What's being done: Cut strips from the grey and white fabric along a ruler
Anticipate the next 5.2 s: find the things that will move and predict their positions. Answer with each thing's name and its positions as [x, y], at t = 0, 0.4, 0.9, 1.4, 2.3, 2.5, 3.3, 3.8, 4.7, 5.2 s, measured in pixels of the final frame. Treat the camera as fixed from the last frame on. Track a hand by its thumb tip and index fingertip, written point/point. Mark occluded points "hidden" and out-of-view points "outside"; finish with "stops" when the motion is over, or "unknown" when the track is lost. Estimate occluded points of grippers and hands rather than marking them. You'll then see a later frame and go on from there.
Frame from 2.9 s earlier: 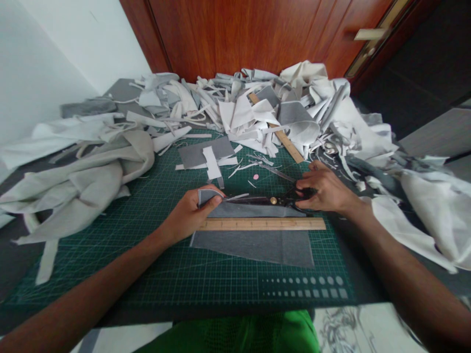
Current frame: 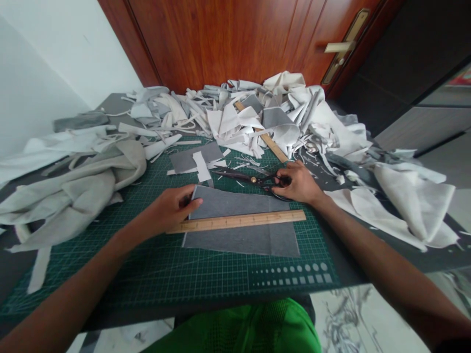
black tailor scissors: [254, 179] [254, 174] [259, 168] [258, 170] [265, 181] [267, 190] [273, 197] stops
wooden ruler: [236, 221] [239, 221] [239, 223] [234, 231] [230, 231] stops
left hand: [204, 201]/[198, 204] [213, 214]/[214, 195] [211, 223]/[230, 210] [202, 232]/[221, 219] [227, 203]/[227, 208] [227, 203]/[229, 206] [226, 202]/[227, 205] [224, 202]/[226, 206] [224, 203]/[219, 208] [224, 203]/[218, 207]
right hand: [271, 187]/[279, 186] [270, 184]/[279, 184] [274, 179]/[284, 180] [274, 180]/[283, 180] [281, 189]/[288, 187] [286, 194]/[294, 190] [290, 199]/[297, 193] stops

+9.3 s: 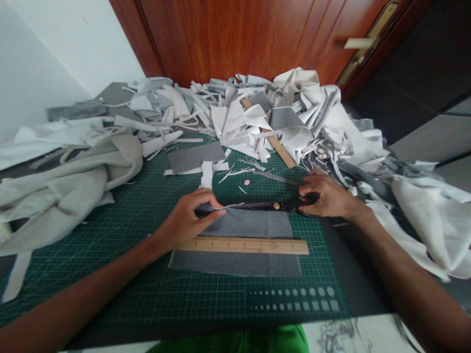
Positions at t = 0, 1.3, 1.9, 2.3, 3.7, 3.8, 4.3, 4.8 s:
left hand: [224, 210]/[217, 216] [225, 210]/[217, 216] [225, 210]/[217, 216] [225, 210]/[217, 216] [224, 213]/[228, 214] stops
right hand: [297, 205]/[309, 204] [293, 206]/[307, 203] [294, 207]/[308, 204] [293, 206]/[308, 204] [293, 204]/[300, 199] stops

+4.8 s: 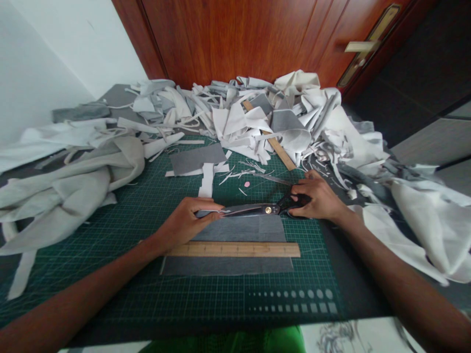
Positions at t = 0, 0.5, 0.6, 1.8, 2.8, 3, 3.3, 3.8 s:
black tailor scissors: [268, 210] [267, 210] [266, 210] [272, 193] [268, 188] stops
left hand: [223, 213]/[228, 214] [223, 213]/[229, 216] [223, 212]/[229, 216] [224, 211]/[229, 212] [222, 210]/[228, 211] [222, 210]/[230, 210] [223, 210]/[230, 210] [218, 211]/[219, 217]
right hand: [287, 207]/[299, 204] [284, 208]/[297, 204] [284, 208]/[297, 204] [290, 196]/[303, 198] [288, 194]/[298, 194] stops

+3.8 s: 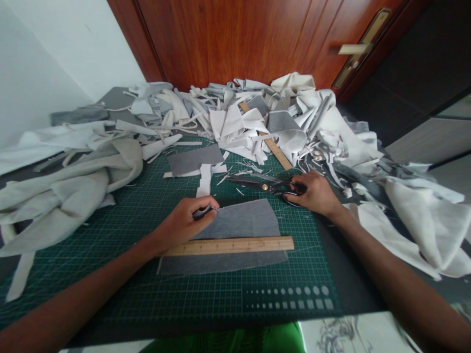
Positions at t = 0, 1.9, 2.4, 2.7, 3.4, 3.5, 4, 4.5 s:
black tailor scissors: [265, 186] [288, 194] [279, 194] [277, 194] stops
grey fabric panel: [226, 235] [205, 239] stops
left hand: [215, 211]/[216, 217] [245, 191]/[246, 193] [248, 192]/[250, 196] [248, 191]/[250, 195] [251, 191]/[252, 195] [252, 192]/[252, 195] [252, 193]/[252, 196] [240, 183]/[240, 191]
right hand: [285, 193]/[296, 193] [305, 201]/[316, 197] [302, 199]/[313, 195] [300, 198]/[310, 194] [298, 199]/[310, 196] [298, 199]/[309, 197] stops

